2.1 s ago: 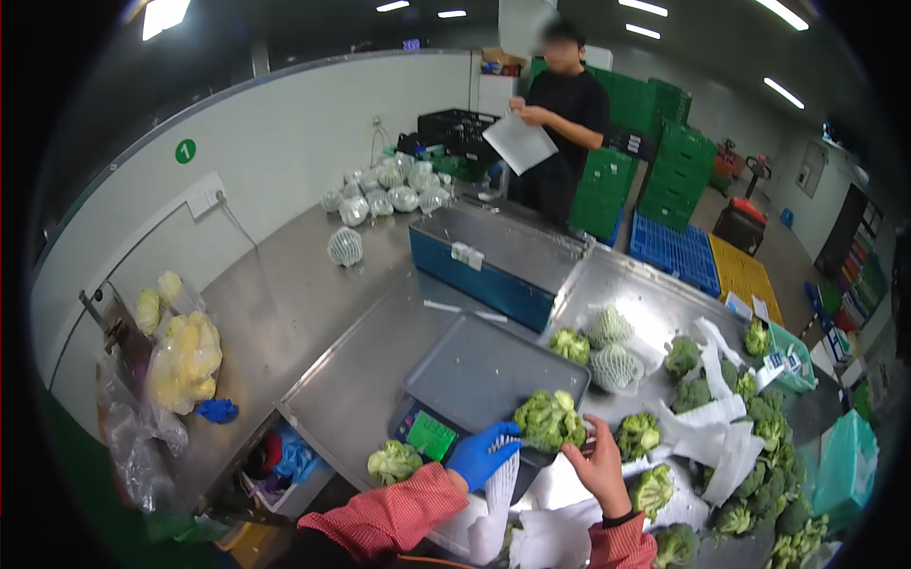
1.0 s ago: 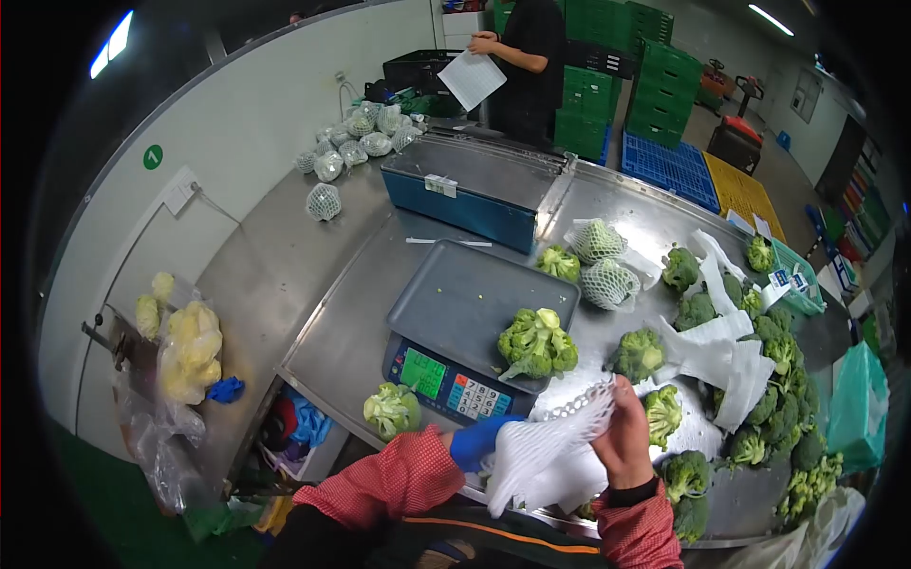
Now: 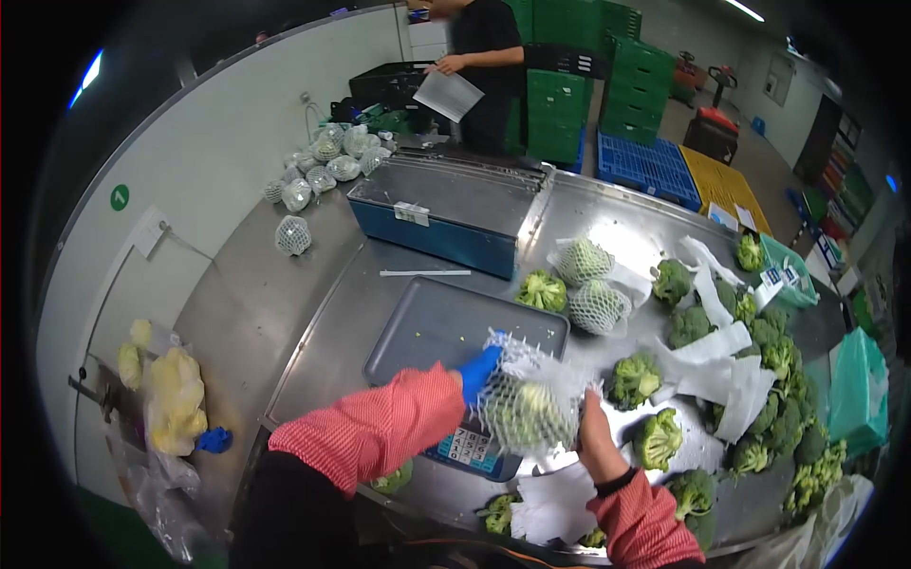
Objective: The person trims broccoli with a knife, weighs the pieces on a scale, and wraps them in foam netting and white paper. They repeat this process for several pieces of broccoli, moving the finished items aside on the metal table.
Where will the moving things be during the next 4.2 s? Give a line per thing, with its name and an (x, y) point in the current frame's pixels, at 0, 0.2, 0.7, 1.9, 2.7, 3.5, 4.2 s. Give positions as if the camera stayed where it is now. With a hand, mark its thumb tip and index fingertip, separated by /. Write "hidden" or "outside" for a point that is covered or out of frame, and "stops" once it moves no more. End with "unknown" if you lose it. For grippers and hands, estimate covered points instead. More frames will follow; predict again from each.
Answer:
broccoli head: (524, 413) (522, 481) (511, 498) (416, 375) (380, 304) stops
white foam net sleeve: (530, 398) (524, 467) (510, 494) (422, 375) (379, 300) stops
left hand: (500, 344)/(512, 371) (483, 410)/(512, 425) (467, 471)/(491, 466) (383, 385)/(385, 341) (377, 306)/(368, 302) (370, 362)/(374, 358) (365, 361)/(374, 362)
right hand: (590, 392)/(566, 406) (589, 446)/(562, 451) (546, 489)/(518, 485) (528, 371)/(513, 378) (435, 409)/(443, 398) (426, 422)/(435, 413) (422, 438)/(427, 431)

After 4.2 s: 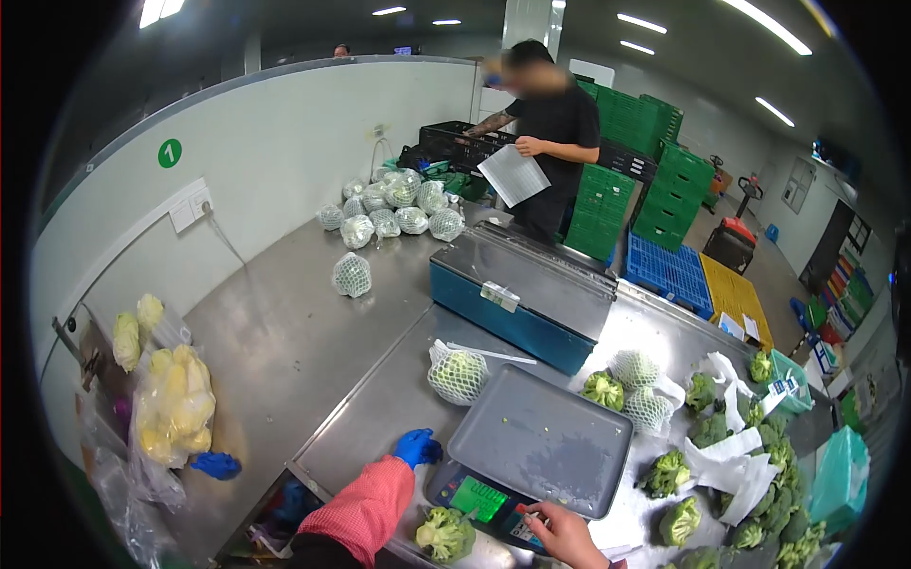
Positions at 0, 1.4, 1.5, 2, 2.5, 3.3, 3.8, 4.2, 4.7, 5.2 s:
broccoli head: (749, 533) (749, 533) (749, 533) (749, 533) (749, 533) (741, 537) (600, 451) stops
white foam net sleeve: hidden hidden hidden hidden hidden hidden hidden (618, 529) (647, 521) (643, 557)
bunch of white foam sleeves: hidden outside outside outside outside (659, 557) outside (652, 535) (673, 567) (673, 567)
left hand: (426, 430)/(432, 432) outside outside outside (636, 558)/(642, 541) (647, 555)/(645, 534) (622, 549)/(619, 543) (635, 512)/(646, 518) (660, 522)/(654, 516) (663, 546)/(662, 536)
right hand: (534, 518)/(533, 512) outside outside outside outside (748, 537)/(757, 533) (618, 456)/(634, 438) (667, 515)/(682, 496) (690, 527)/(706, 506) (708, 523)/(718, 507)

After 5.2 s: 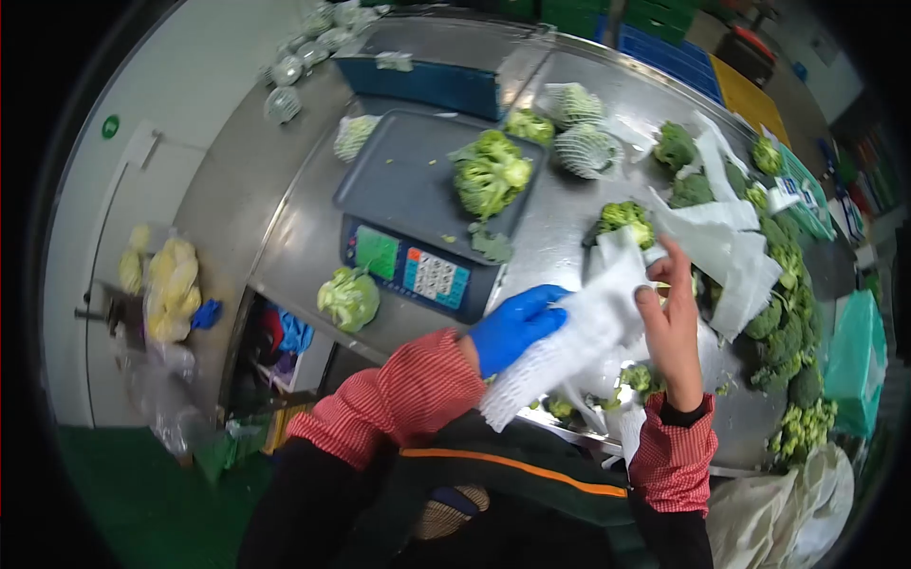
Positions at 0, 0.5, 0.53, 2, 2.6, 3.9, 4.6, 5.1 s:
broccoli head: (491, 172) (491, 172) (491, 172) (498, 192) (504, 293) (592, 167) stops
white foam net sleeve: (569, 339) (510, 357) (509, 358) (506, 182) (512, 283) (592, 166) stops
broccoli head: (675, 147) (675, 147) (675, 147) (675, 147) (675, 147) (673, 137) (494, 173) (494, 173)
broccoli in foam net: (588, 151) (588, 151) (588, 151) (588, 151) (588, 151) (534, 76) (534, 92) (534, 92)
bunch of white foam sleeves: (605, 373) (605, 373) (605, 373) (605, 373) (605, 373) (605, 373) (605, 373) (582, 328)
white foam net sleeve: hidden hidden hidden hidden hidden hidden (648, 232) (690, 291)
left hand: (561, 313)/(570, 300) (508, 270)/(532, 280) (504, 273)/(528, 282) (475, 133)/(468, 146) (471, 230)/(496, 232) (536, 87)/(527, 94) (535, 330)/(547, 320) (498, 357)/(509, 347)
right hand: (634, 289)/(655, 267) (538, 273)/(554, 281) (532, 274)/(548, 277) (550, 171)/(535, 184) (538, 273)/(514, 268) (680, 139)/(691, 131) (558, 192)/(577, 183) (721, 259)/(738, 242)

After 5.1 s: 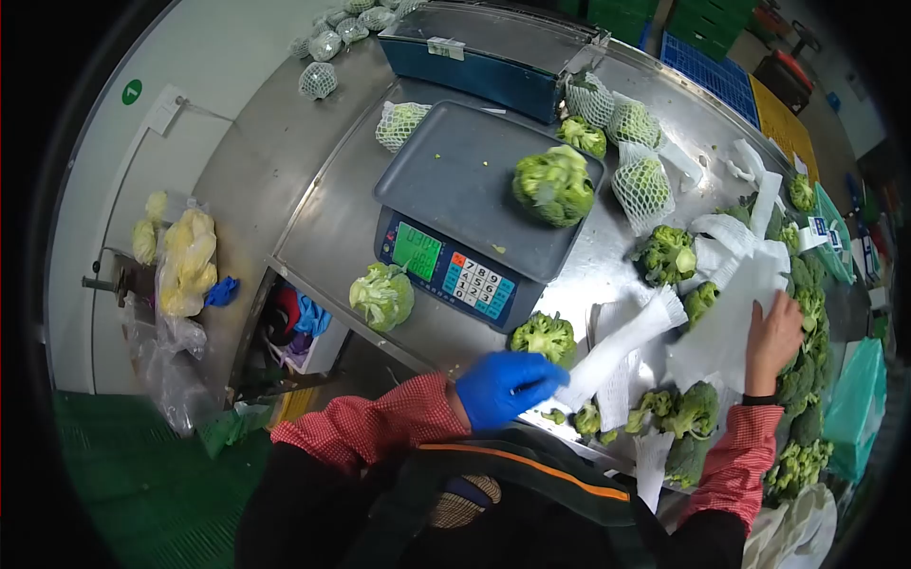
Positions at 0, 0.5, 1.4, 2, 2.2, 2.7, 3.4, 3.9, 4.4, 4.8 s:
small broccoli floret: hidden hidden (661, 403) (604, 306) (589, 301) (575, 189) hidden hidden hidden hidden
bunch of white foam sleeves: (619, 353) (603, 359) (603, 359) (603, 359) (603, 359) (603, 359) (603, 359) (603, 359) (610, 329) (668, 355)
white foam net sleeve: (723, 327) (741, 333) stops
left hand: (549, 385)/(560, 375) (504, 259)/(515, 251) (628, 354)/(634, 343) (594, 331)/(603, 289) (556, 317)/(590, 295) (540, 213)/(527, 166) (559, 200)/(542, 158) (564, 197)/(544, 156) (584, 301)/(586, 284) (595, 301)/(580, 290)
right hand: (759, 304)/(777, 291) (642, 360)/(656, 365) (665, 411)/(673, 406) (639, 314)/(621, 311) (609, 293)/(596, 294) (589, 188)/(594, 180) (583, 185)/(592, 202) (643, 259)/(651, 260) (636, 318)/(644, 323) (697, 347)/(707, 351)

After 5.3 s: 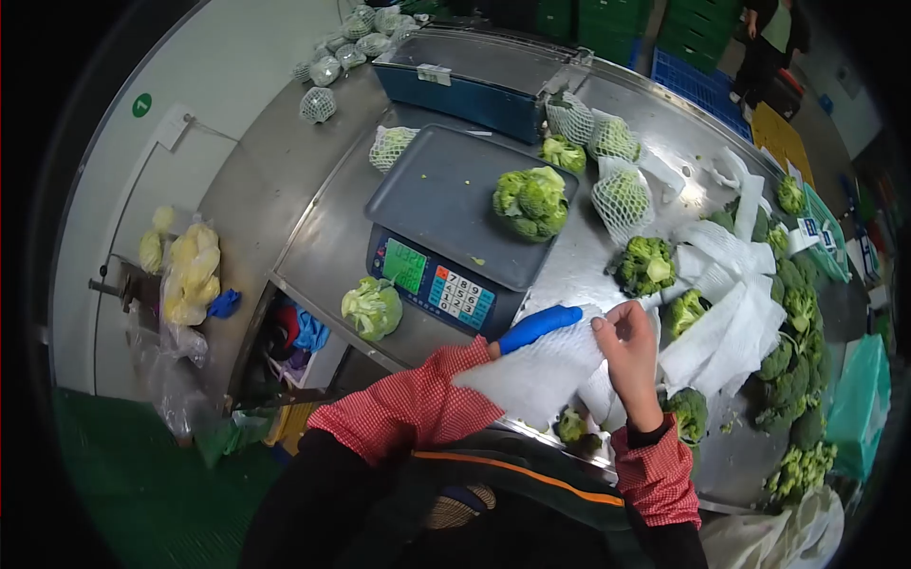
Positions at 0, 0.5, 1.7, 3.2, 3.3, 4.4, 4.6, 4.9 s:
broccoli head: (531, 203) (531, 203) (502, 354) (522, 199) (524, 201) (629, 146) stops
white foam net sleeve: (538, 373) (556, 314) (516, 382) (523, 218) (523, 215) (629, 146) stops
broccoli head: (685, 313) (685, 313) (685, 313) (685, 313) (685, 313) (685, 313) (692, 339) (664, 330)
white foam net sleeve: (723, 339) (723, 339) (723, 339) (723, 339) (723, 339) (753, 396) (748, 400) (745, 397)
left hand: (564, 319)/(583, 326) (537, 283)/(545, 280) (467, 298)/(509, 302) (524, 196)/(501, 172) (525, 186)/(505, 165) (701, 268)/(712, 246) (687, 341)/(712, 317) (668, 327)/(683, 301)
right hand: (602, 320)/(613, 323) (591, 293)/(581, 291) (600, 295)/(557, 295) (555, 207)/(567, 197) (553, 212)/(575, 193) (720, 360)/(729, 366) (706, 361)/(714, 368) (706, 377)/(710, 383)

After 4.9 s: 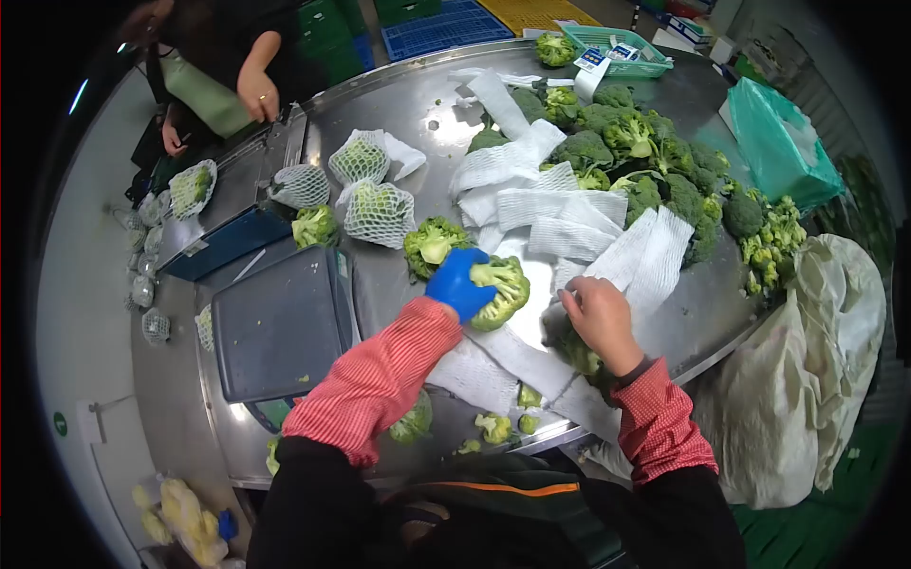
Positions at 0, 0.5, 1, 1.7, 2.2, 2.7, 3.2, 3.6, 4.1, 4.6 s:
broccoli head: (495, 290) (284, 325) (272, 317) stops
white foam net sleeve: (538, 370) (503, 344) (452, 384) (429, 433) (449, 416) (483, 391) (519, 378) (513, 386) (461, 390) (396, 421)
small broccoli floret: hidden hidden hidden hidden hidden hidden (708, 275) (591, 297) (383, 365) (259, 328)
left hand: (490, 290)/(484, 256) (278, 333)/(247, 312) (387, 379)/(383, 363) (364, 385)/(399, 387) (467, 388)/(475, 386) (515, 346)/(521, 349) (560, 323)/(562, 327) (512, 340)/(517, 341) (376, 385)/(372, 363) (296, 409)/(300, 397)
right hand: (562, 300)/(574, 299) (475, 331)/(486, 318) (386, 369)/(384, 344) (390, 454)/(394, 450) (558, 363)/(563, 369) (757, 277)/(772, 281) (724, 276)/(697, 270) (617, 293)/(590, 313) (383, 384)/(384, 352) (262, 327)/(262, 313)

